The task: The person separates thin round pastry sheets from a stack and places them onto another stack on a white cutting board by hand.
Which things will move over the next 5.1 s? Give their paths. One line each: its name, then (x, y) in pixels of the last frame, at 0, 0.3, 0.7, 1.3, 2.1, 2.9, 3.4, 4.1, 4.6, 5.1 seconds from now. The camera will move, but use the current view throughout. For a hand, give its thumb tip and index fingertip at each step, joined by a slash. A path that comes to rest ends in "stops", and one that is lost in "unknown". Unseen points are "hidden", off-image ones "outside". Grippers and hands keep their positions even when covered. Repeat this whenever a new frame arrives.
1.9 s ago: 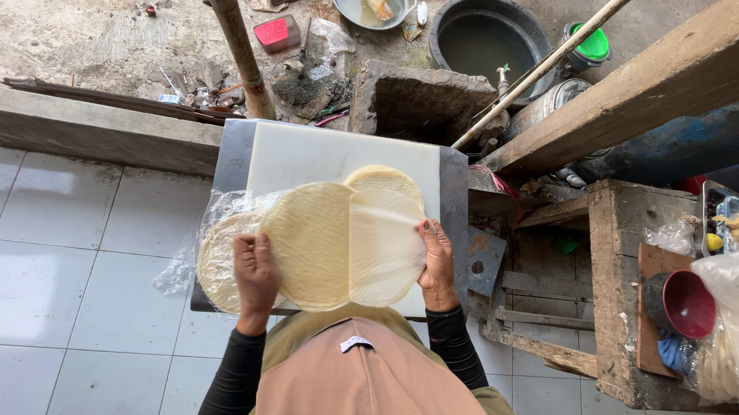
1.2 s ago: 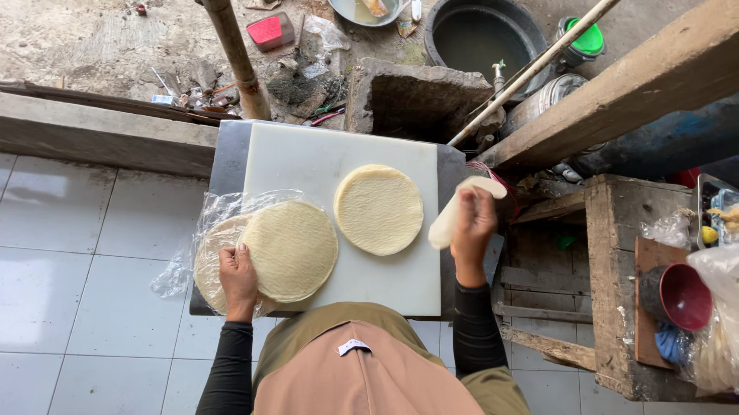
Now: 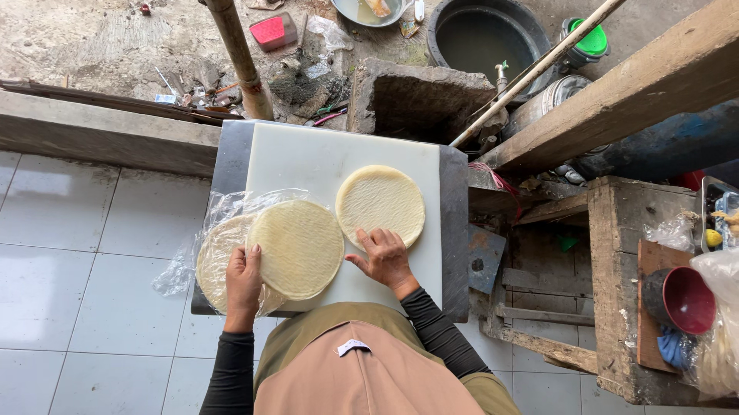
bunch of round pastry sheets: (296, 249) (308, 244) (321, 235) (320, 237) (323, 238) (292, 250) (305, 256) (299, 256) stops
thin round pastry sheet: hidden hidden hidden hidden hidden (367, 240) (400, 244) (384, 208) stops
left hand: (255, 247)/(260, 252) (282, 241)/(286, 243) (311, 248)/(312, 246) (320, 259)/(316, 259) (316, 256)/(314, 245) (236, 242)/(245, 240) (250, 245)/(258, 247) stops
right hand: (346, 257)/(359, 230) (358, 245)/(361, 234) (323, 275)/(323, 257) (332, 261)/(329, 255) (330, 255)/(332, 247) (409, 216)/(402, 220) (451, 219)/(444, 220) (363, 222)/(363, 215) (366, 233)/(360, 226) (371, 233)/(361, 228)

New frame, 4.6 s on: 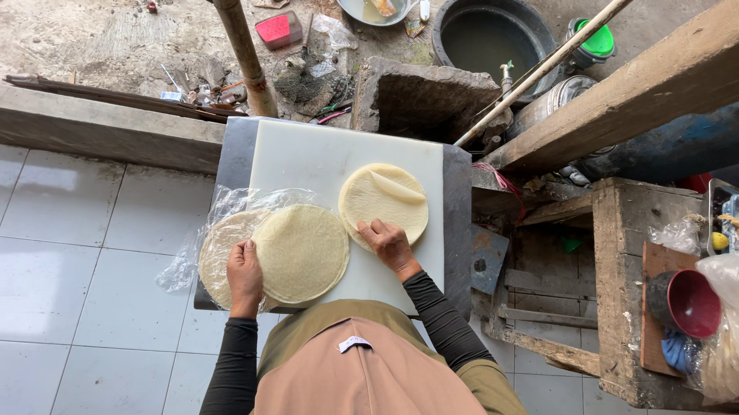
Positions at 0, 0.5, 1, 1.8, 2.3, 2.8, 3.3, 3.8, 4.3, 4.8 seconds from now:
bunch of round pastry sheets: (300, 254) (300, 252) (300, 253) (324, 240) stops
left hand: (249, 241)/(257, 244) (249, 241)/(257, 243) (252, 241)/(259, 244) (318, 251)/(320, 252) (323, 256)/(321, 254) (325, 261)/(326, 259) (326, 265)/(326, 268) (329, 261)/(324, 262) stops
right hand: (367, 231)/(361, 223) (372, 231)/(362, 225) (371, 233)/(360, 227) (328, 264)/(329, 249) (328, 262)/(329, 256) (338, 255)/(335, 257) stops

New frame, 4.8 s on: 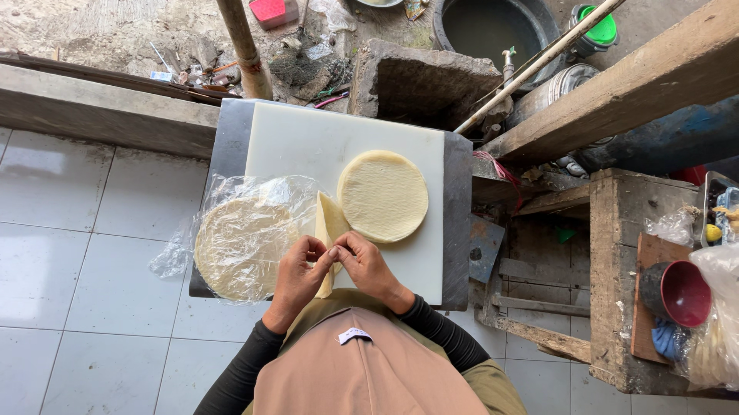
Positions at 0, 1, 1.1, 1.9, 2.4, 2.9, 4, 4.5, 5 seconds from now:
bunch of round pastry sheets: (328, 233) (328, 235) (328, 235) (320, 247) (307, 254) (275, 239) (283, 237) stops
thin round pastry sheet: hidden hidden hidden (338, 250) (340, 254) (356, 241) (427, 228) (365, 236) (359, 242)
left hand: (332, 251)/(325, 253) (326, 249)/(319, 253) (329, 248)/(318, 250) (310, 237)/(303, 243) (296, 230)/(289, 233) (239, 218)/(235, 224) (265, 223)/(250, 213) (369, 250)/(365, 242) (366, 250)/(358, 244)
right hand: (336, 250)/(335, 251) (338, 242)/(335, 241) (336, 244)/(332, 242) (348, 234)/(342, 236) (349, 235)/(346, 238) (391, 221)/(388, 225) (440, 219)/(433, 219) (386, 239)/(372, 228) (373, 245)/(370, 241)

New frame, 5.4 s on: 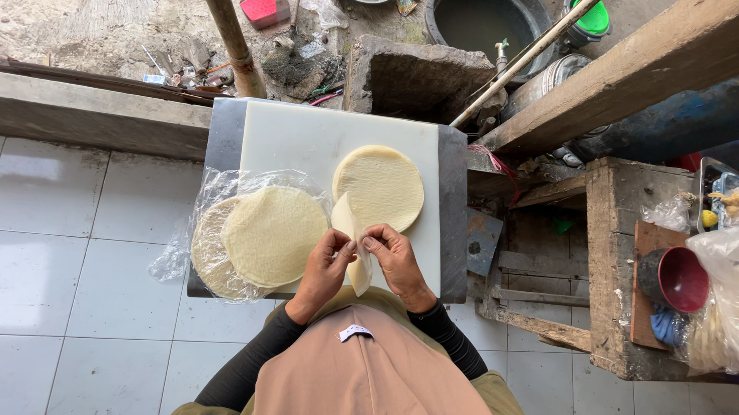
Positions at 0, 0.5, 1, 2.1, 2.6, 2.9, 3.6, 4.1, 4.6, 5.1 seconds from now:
thin round pastry sheet: (356, 243) (358, 242) (360, 246) (382, 238) (392, 232) (395, 229) (377, 242) (385, 264) (374, 261) (389, 258)
thin round pastry sheet: hidden (340, 227) (347, 242) (338, 234) (325, 230) (315, 228) (323, 239) (338, 254) (338, 260) (305, 239)
left hand: (352, 245)/(351, 247) (342, 239)/(342, 241) (347, 239)/(343, 244) (326, 228)/(327, 229) (291, 222)/(293, 223) (270, 221)/(272, 222) (288, 237)/(278, 230) (336, 238)/(321, 222) (345, 244)/(342, 240) (274, 222)/(276, 222)
right hand: (367, 240)/(362, 236) (368, 235)/(363, 234) (370, 235)/(367, 232) (397, 217)/(389, 222) (425, 216)/(416, 220) (432, 217)/(424, 219) (396, 228)/(391, 228) (397, 254)/(392, 256) (361, 263)/(370, 238) (417, 223)/(417, 225)

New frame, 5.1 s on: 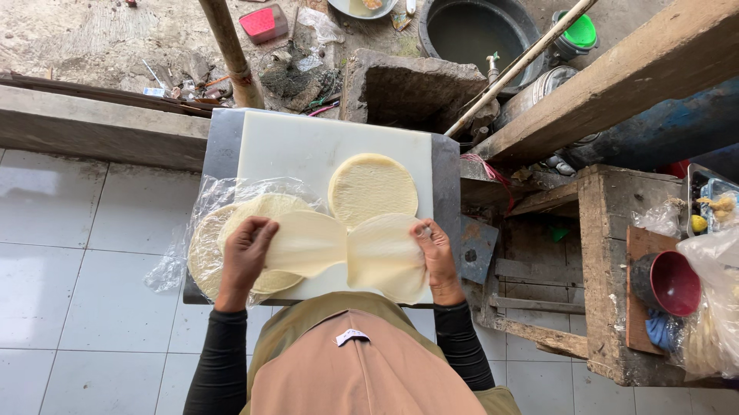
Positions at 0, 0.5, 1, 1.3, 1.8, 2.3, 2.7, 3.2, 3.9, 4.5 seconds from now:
thin round pastry sheet: (387, 257) (469, 161) (373, 196) (368, 196) (373, 188) (373, 188) (373, 188) hidden hidden hidden
thin round pastry sheet: (305, 243) (282, 253) (282, 254) (286, 254) (288, 254) (344, 246) (373, 213) (375, 199) stops
left hand: (275, 226)/(276, 227) (240, 236)/(245, 241) (250, 239)/(254, 242) (257, 240)/(260, 242) (280, 242)/(284, 242) (340, 222)/(341, 222) (349, 183)/(346, 182) (346, 178)/(343, 170) (262, 229)/(251, 221) (248, 242)/(242, 242)
right hand: (416, 227)/(415, 229) (445, 175)/(443, 174) (360, 212)/(359, 205) (357, 222)/(348, 213) (341, 241)/(349, 215) (375, 242)/(367, 236) (400, 198)/(397, 198) (404, 181)/(406, 179) (386, 205)/(393, 196) (339, 248)/(338, 238)

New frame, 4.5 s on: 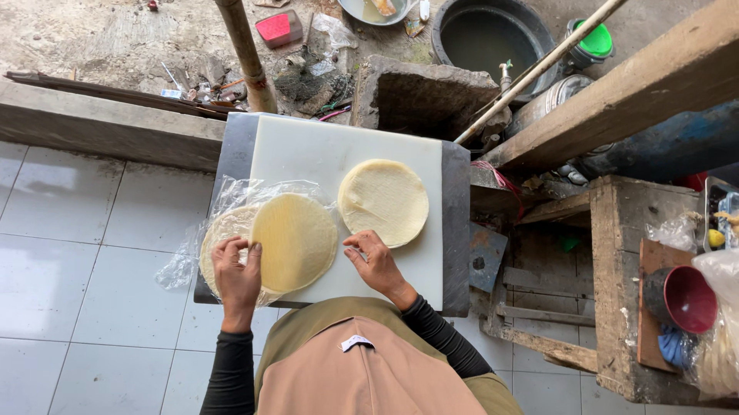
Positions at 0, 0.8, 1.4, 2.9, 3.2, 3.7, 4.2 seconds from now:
bunch of round pastry sheets: (292, 242) (336, 251) stops
left hand: (258, 244)/(252, 244) (333, 260)/(335, 258) (329, 259)/(330, 258) (333, 269)/(333, 265) (337, 268)/(334, 265) (337, 261)/(333, 258) (335, 252)/(325, 256)
right hand: (347, 251)/(347, 242) (342, 269)/(346, 251) (349, 259)/(342, 263) (354, 258)/(349, 261) (343, 271)/(348, 262) (344, 261)/(350, 256) (358, 246)/(357, 244)

